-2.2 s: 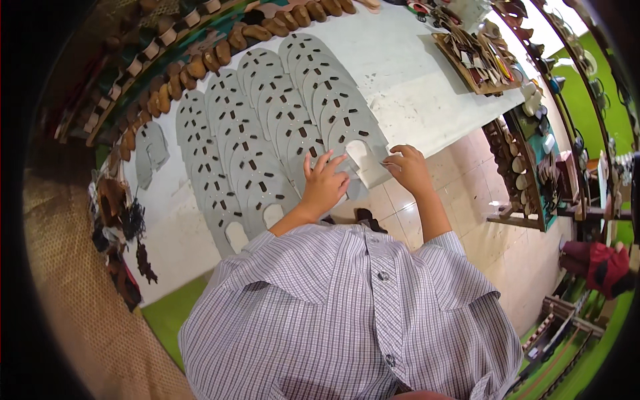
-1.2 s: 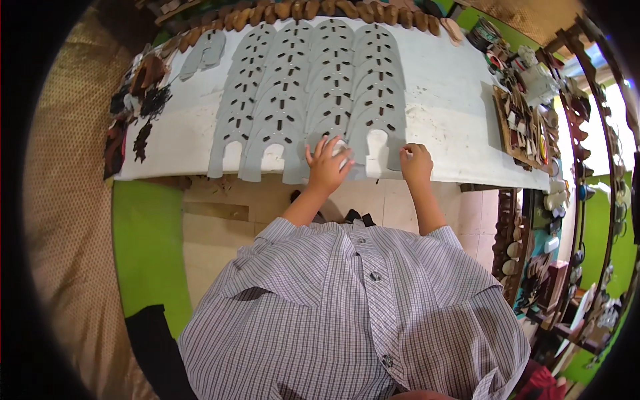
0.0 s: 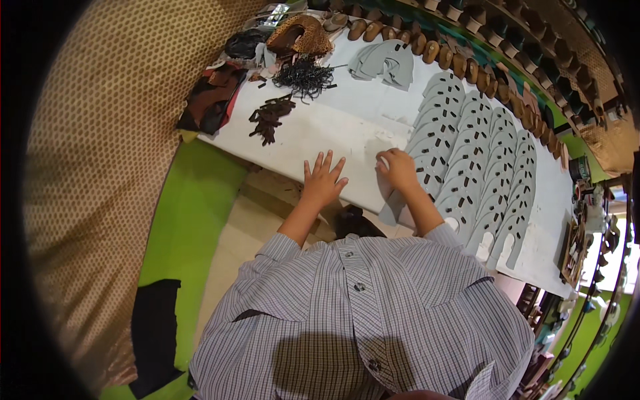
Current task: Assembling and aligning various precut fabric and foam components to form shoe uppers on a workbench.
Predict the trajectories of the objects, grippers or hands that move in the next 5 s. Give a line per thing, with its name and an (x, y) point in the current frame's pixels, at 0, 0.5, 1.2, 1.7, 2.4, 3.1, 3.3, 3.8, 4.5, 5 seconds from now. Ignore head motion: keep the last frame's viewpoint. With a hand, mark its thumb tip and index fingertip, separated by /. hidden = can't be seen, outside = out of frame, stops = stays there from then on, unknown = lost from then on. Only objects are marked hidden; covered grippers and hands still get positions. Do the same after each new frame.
gray U-shaped shoe upper: (394, 51) (394, 51) (396, 58) (365, 104) (364, 115) stops
small dark brown strip: hidden hidden hidden hidden hidden hidden (300, 109) (358, 115) (373, 126) (373, 127)
left hand: (345, 181)/(342, 159) (353, 105)/(356, 94) (364, 69)/(366, 68) (324, 135)/(323, 132) (347, 150)/(349, 127) (309, 175)/(313, 158) (302, 173)/(309, 158) (322, 154)/(329, 146) (363, 120)/(363, 105) (366, 126)/(359, 114)
right hand: (380, 165)/(380, 157) (404, 93)/(404, 85) (416, 83)/(415, 82) (383, 155)/(384, 149) (358, 152)/(372, 135) (301, 111)/(304, 108) (299, 111)/(302, 109) (359, 120)/(361, 116) (372, 131)/(375, 130) (371, 132)/(372, 129)

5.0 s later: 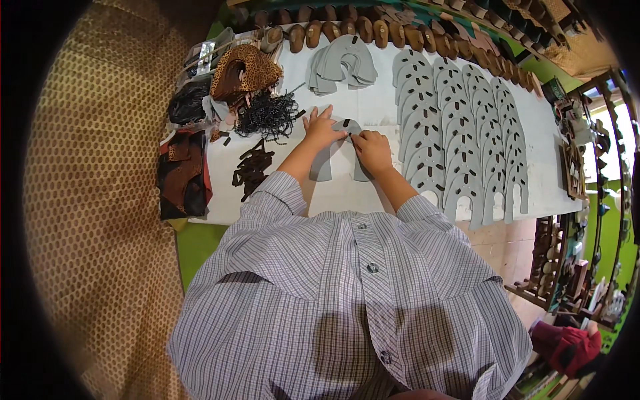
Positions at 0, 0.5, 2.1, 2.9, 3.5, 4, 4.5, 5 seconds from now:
left hand: (347, 137)/(333, 126) (348, 137)/(332, 118) (348, 138)/(346, 136) (339, 134)/(339, 135) (342, 124)/(339, 122) (343, 132)/(337, 119) (343, 159)/(338, 135) (329, 188)/(323, 163)
right hand: (356, 144)/(355, 140) (356, 147)/(354, 140) (358, 155)/(358, 147) (356, 152)/(355, 140) (356, 153)/(353, 140) (356, 152)/(354, 140) (356, 153)/(356, 139) (346, 161)/(349, 155)

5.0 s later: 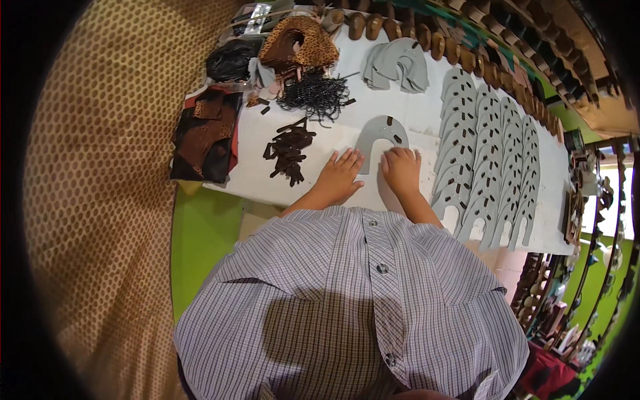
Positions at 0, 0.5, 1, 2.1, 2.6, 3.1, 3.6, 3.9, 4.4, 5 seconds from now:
small dark brown strip: hidden (312, 130) (330, 135) (374, 131) (372, 133) (367, 128) (363, 129) (369, 134) stops
left hand: (360, 182)/(360, 156) (321, 192)/(323, 183) (327, 145)/(326, 137) (371, 136)/(370, 133) (367, 138)/(371, 135) (368, 141)/(372, 135) (368, 142)/(372, 135) (366, 138)/(369, 134) (365, 138)/(369, 133) (371, 136)/(371, 132)
right hand: (384, 159)/(387, 154) (314, 133)/(314, 131) (333, 139)/(336, 137) (386, 130)/(391, 121) (378, 133)/(384, 134) (377, 123)/(381, 132) (379, 131)/(381, 130) (379, 133)/(379, 132) (380, 132)/(382, 131) (385, 131)/(384, 128)

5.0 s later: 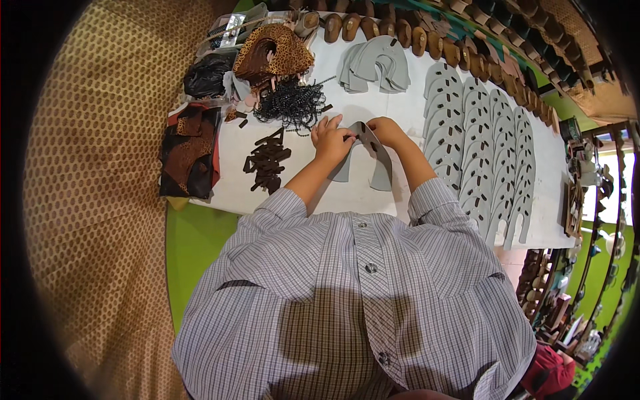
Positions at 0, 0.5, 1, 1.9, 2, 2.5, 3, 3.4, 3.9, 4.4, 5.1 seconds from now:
left hand: (353, 140)/(352, 137) (356, 142)/(357, 138) (354, 142)/(356, 138) (354, 146)/(358, 139) (354, 147)/(359, 139) (353, 154)/(354, 145) (353, 162)/(352, 146) (356, 162)/(352, 139) unknown

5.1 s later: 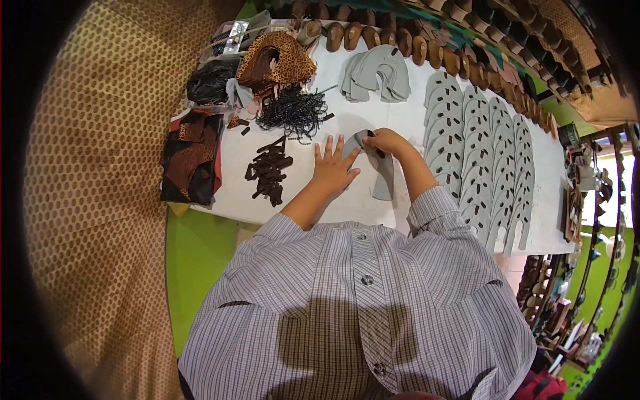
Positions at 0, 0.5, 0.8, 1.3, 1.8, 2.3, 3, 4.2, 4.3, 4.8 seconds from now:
gray U-shaped shoe upper: (366, 140) (367, 139) (370, 141) (370, 141) (370, 141) (370, 141) (383, 173) (537, 230) (536, 229) (523, 230)
left hand: (358, 171)/(358, 148) (355, 171)/(352, 149) (355, 171)/(355, 149) (355, 171)/(356, 148) (354, 176)/(351, 151) (334, 187)/(338, 174) (348, 196)/(349, 192) (531, 231)/(530, 227) (523, 237)/(521, 234) (495, 256)/(496, 252)
right hand: (361, 141)/(373, 147) (373, 144)/(372, 140) (385, 153)/(382, 150) (385, 160)/(383, 152) (365, 183)/(376, 158) (380, 195)/(386, 182) (400, 213)/(400, 206) (546, 248)/(548, 246) (538, 249)/(540, 246) (514, 260)/(515, 257)

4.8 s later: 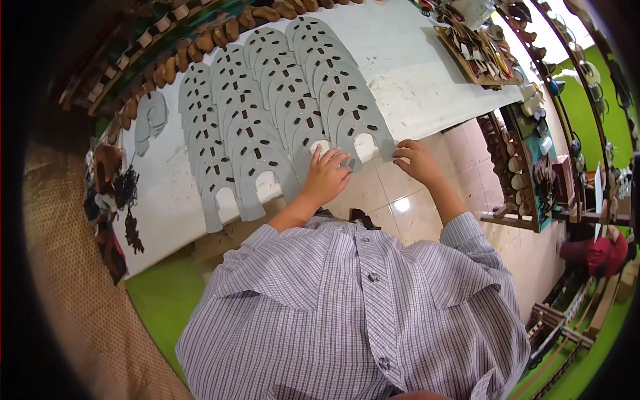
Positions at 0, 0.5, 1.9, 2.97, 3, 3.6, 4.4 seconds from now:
gray U-shaped shoe upper: (152, 101) (152, 101) (152, 101) (152, 101) (152, 101) (152, 102) (143, 127)
left hand: (348, 178)/(347, 173) (353, 164)/(342, 142) (276, 178)/(266, 170) (171, 193)/(164, 183) (168, 187)/(163, 180) (149, 143)/(152, 136) (144, 153)/(143, 152)
right hand: (397, 162)/(396, 157) (381, 134)/(382, 126) (306, 146)/(302, 143) (179, 141)/(180, 136) (178, 137)/(179, 131) (176, 120)/(176, 117) (167, 133)/(165, 130)

